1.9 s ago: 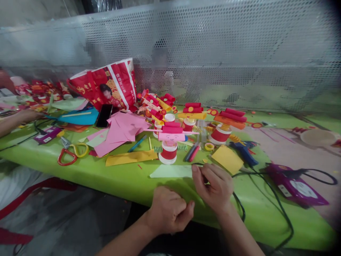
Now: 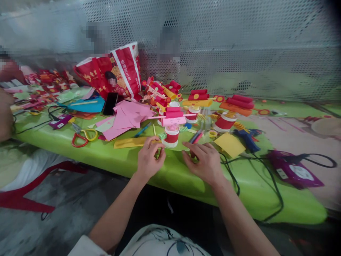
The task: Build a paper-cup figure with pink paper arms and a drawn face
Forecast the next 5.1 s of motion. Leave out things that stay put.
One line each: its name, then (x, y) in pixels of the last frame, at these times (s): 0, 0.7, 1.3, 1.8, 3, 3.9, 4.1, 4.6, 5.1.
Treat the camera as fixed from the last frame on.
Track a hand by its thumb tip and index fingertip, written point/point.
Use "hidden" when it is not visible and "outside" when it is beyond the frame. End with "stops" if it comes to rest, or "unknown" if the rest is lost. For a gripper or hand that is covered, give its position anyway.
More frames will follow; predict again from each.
left hand: (162, 150)/(164, 148) (175, 144)/(153, 121) (174, 144)/(159, 118) (176, 146)/(158, 116) (123, 130)/(118, 123) (126, 131)/(127, 131) (126, 130)/(128, 131) (129, 132)/(133, 134) (131, 130)/(134, 131)
right hand: (185, 152)/(182, 145) (184, 150)/(184, 152) stops

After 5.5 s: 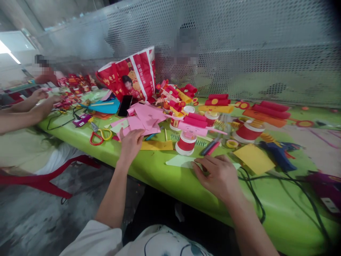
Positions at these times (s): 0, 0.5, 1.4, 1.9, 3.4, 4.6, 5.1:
small red paper cutout: (116, 138) (116, 138) (116, 138) hidden (117, 138) (166, 151) (180, 155)
left hand: (142, 135)/(146, 132) (156, 144)/(150, 152) (165, 150)/(161, 154) (133, 143)/(132, 127) (115, 139)/(119, 140) (168, 148)/(163, 149) (176, 155)/(177, 157)
right hand: (194, 162)/(195, 163) (193, 162)/(197, 167) (193, 162)/(197, 166) (192, 161)/(196, 164) (194, 162)/(197, 164) (194, 161)/(193, 157) (182, 163)/(179, 162)

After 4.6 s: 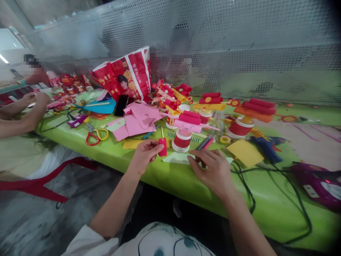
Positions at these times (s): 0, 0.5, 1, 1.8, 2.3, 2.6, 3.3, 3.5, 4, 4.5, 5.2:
small red paper cutout: (163, 147) (176, 151) (179, 153) (179, 151) (178, 151) (178, 151) (178, 153) (178, 153) (178, 152) (178, 153) (178, 155)
left hand: (164, 145)/(160, 146) (173, 151)/(173, 153) (178, 156)/(176, 158) (181, 157)/(178, 157) (180, 155)/(177, 159) (179, 155)/(177, 158) (181, 157)/(179, 161) (181, 158)/(179, 161) (181, 157)/(178, 161) (180, 157)/(179, 161) (174, 149)/(178, 163)
right hand: (190, 156)/(188, 153) (178, 158)/(176, 158) (180, 157)/(181, 161) (181, 155)/(181, 159) (180, 155)/(180, 160) (180, 155)/(179, 159) (183, 155)/(180, 158) (185, 154)/(182, 158) (182, 156)/(180, 157) (181, 156)/(180, 159) (182, 156)/(181, 161)

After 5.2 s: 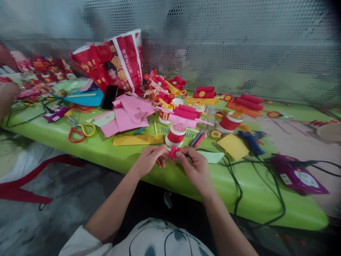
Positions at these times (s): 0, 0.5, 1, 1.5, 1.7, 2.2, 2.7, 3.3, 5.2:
scissors with red and yellow handles: (78, 128) (78, 128) (78, 128) (78, 128) (78, 128) (78, 128) (78, 128) (77, 127) (238, 221)
small red paper cutout: (174, 152) (172, 151) (175, 156) (179, 167) (178, 166) (179, 165) (181, 157) (182, 158) (192, 166)
left hand: (169, 146)/(172, 159) (171, 155)/(168, 159) (173, 161)/(173, 165) (185, 175)/(183, 171) (180, 175)/(179, 178) (183, 174)/(181, 178) (133, 135)/(138, 124) (95, 133)/(89, 127) unknown
right hand: (176, 152)/(176, 157) (173, 154)/(173, 157) (180, 160)/(178, 165) (187, 170)/(186, 178) (183, 170)/(183, 178) (187, 169)/(186, 176) (184, 162)/(185, 166) (185, 162)/(186, 167) outside/(216, 193)

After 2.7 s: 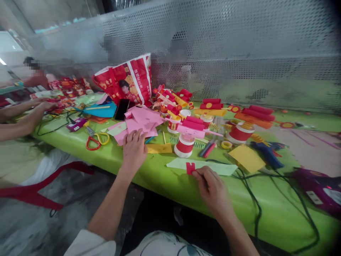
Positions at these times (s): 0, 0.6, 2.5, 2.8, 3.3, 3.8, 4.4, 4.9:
scissors with red and yellow handles: (95, 137) (95, 137) (250, 231) outside (307, 232) (269, 209) (213, 198) (190, 186)
small red paper cutout: (190, 168) (192, 168) (201, 176) (201, 176) (199, 171) (199, 175) (201, 168) (199, 168)
left hand: (143, 145)/(148, 134) (109, 142)/(104, 137) unknown
right hand: (194, 173)/(195, 177) (195, 173)/(196, 178) outside/(228, 204) (299, 252)/(261, 203) (265, 213)/(263, 191) (238, 199)/(240, 182) (219, 214)/(209, 185) (202, 196)/(192, 179)

